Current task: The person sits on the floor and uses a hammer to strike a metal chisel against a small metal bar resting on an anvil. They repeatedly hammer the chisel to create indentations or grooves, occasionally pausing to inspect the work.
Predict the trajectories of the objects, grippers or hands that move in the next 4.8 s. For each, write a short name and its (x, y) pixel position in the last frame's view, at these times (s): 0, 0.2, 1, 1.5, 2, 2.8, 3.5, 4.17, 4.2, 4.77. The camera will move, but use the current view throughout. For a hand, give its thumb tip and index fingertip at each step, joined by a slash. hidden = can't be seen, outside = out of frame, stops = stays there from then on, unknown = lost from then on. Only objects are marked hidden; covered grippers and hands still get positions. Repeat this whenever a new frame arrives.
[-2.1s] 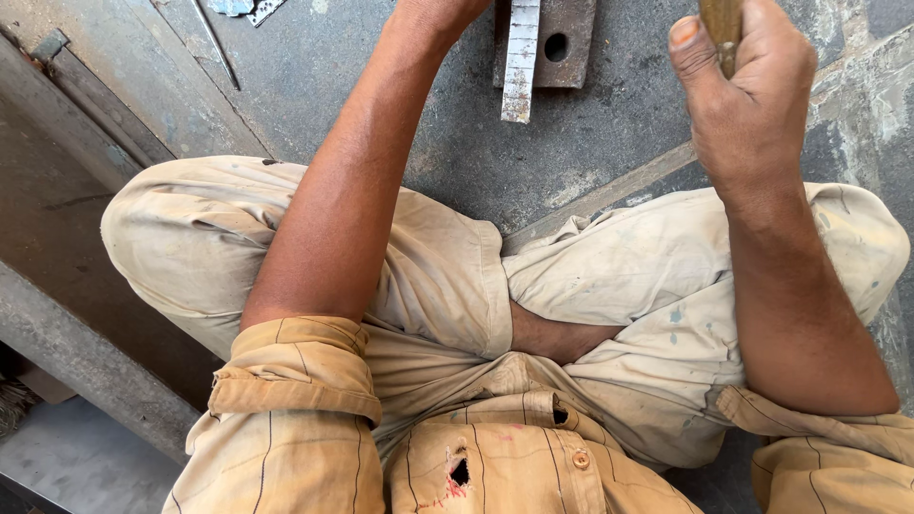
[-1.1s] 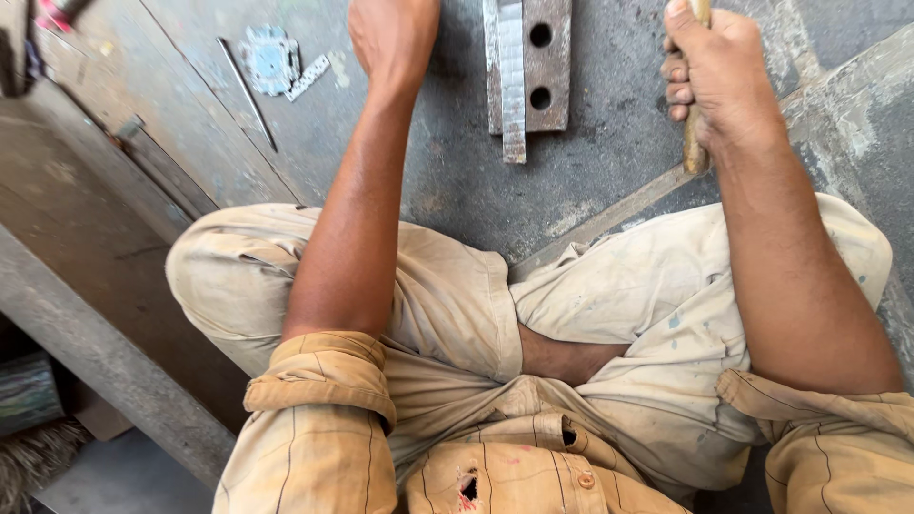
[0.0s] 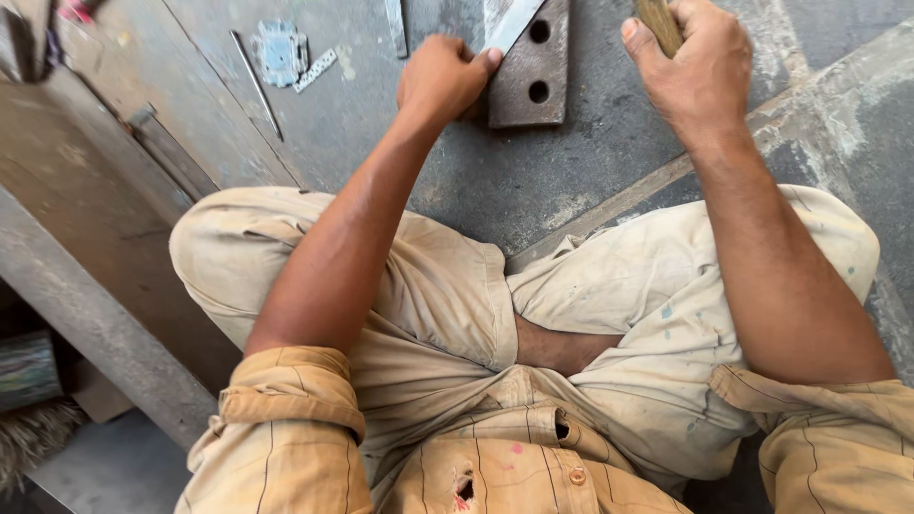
wooden-handled hammer: (658, 20) (655, 23) (658, 47) (615, 62) (626, 59) (626, 64) (600, 66) (626, 64) (629, 64) (622, 70)
grooved flat metal bar: (516, 21) (489, 20) (482, 49) hidden hidden hidden hidden hidden hidden hidden
left hand: (493, 54)/(468, 82) (488, 47)/(465, 77) (483, 63)/(466, 96) (488, 60)/(467, 87) (490, 59)/(472, 98) (495, 55)/(476, 102) (492, 54)/(480, 91) (500, 56)/(479, 97) (500, 58)/(479, 99) unknown
right hand: (629, 27)/(649, 38) (615, 26)/(632, 23) (603, 35)/(621, 53) (596, 35)/(612, 70) (590, 59)/(595, 65) (592, 65)/(616, 75) (580, 75)/(595, 68) (598, 69)/(620, 77) (598, 66)/(623, 77) (596, 64)/(620, 90)

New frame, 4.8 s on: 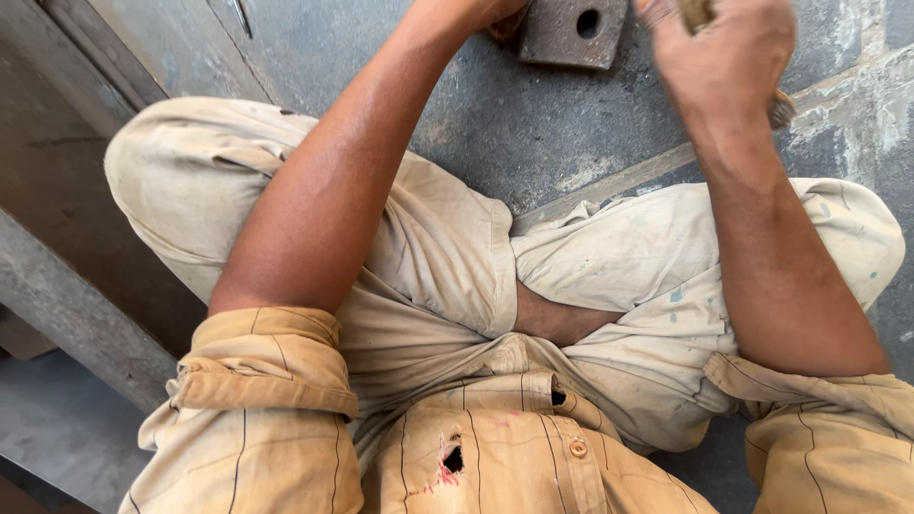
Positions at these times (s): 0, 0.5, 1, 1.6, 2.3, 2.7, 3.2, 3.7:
wooden-handled hammer: (695, 13) outside outside outside outside outside outside outside
right hand: outside/(686, 39) outside outside outside outside outside outside outside

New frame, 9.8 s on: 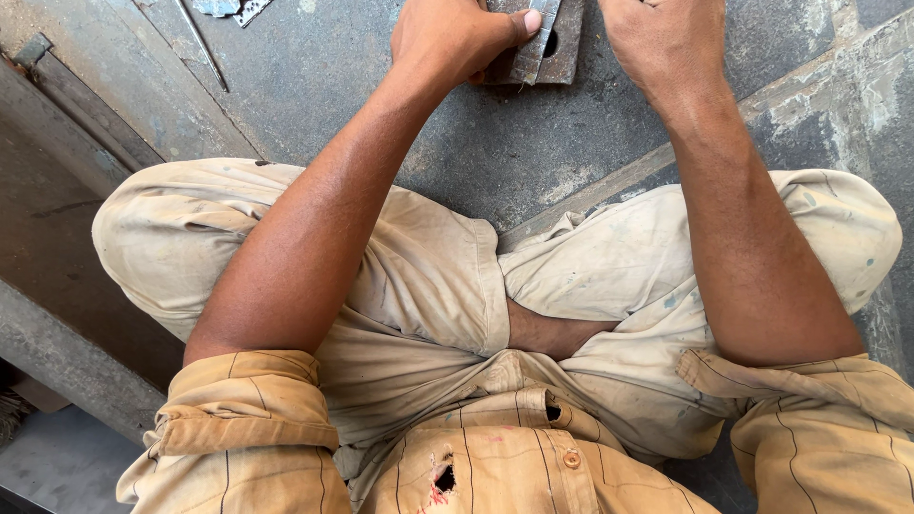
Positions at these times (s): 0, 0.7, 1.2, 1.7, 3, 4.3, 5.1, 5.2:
right hand: outside/(613, 10) outside/(615, 26) (608, 17)/(569, 6) (602, 36)/(560, 26) (601, 30)/(566, 31) (600, 24)/(562, 24) (606, 9)/(578, 4) outside/(601, 11)

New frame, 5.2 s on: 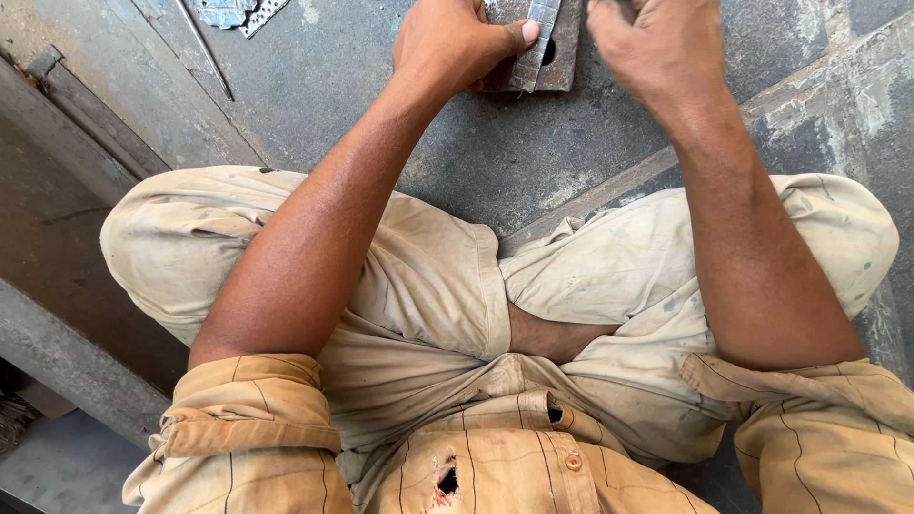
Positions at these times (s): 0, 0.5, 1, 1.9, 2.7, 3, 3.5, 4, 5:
grooved flat metal bar: (541, 17) (541, 19) (541, 19) (543, 13) (540, 12) (541, 13) (536, 4) outside outside
left hand: (533, 32)/(485, 54) (531, 29)/(486, 48) (533, 32)/(487, 55) (533, 31)/(484, 53) (532, 33)/(482, 54) (534, 31)/(484, 53) (537, 37)/(486, 26) outside outside
right hand: (610, 0)/(597, 21) outside/(618, 31) outside/(611, 33) outside/(608, 39) outside/(605, 23) outside/(611, 22) (570, 0)/(585, 23) outside/(604, 17) outside

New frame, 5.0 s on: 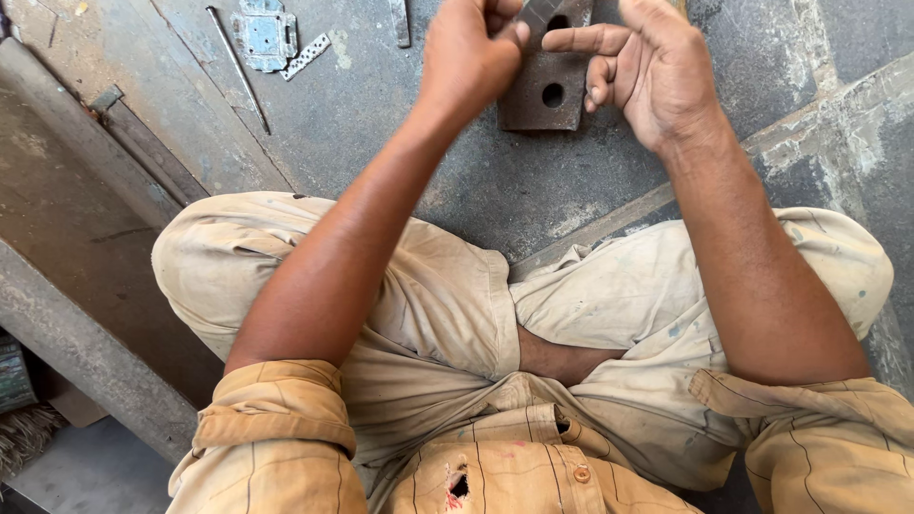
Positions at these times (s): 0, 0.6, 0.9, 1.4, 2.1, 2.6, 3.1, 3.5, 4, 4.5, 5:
grooved flat metal bar: (540, 11) (577, 28) stops
left hand: (525, 23)/(514, 17) (531, 35)/(538, 11) (532, 33)/(538, 16) (528, 30)/(534, 8) (519, 29)/(528, 5) (526, 28)/(535, 10) stops

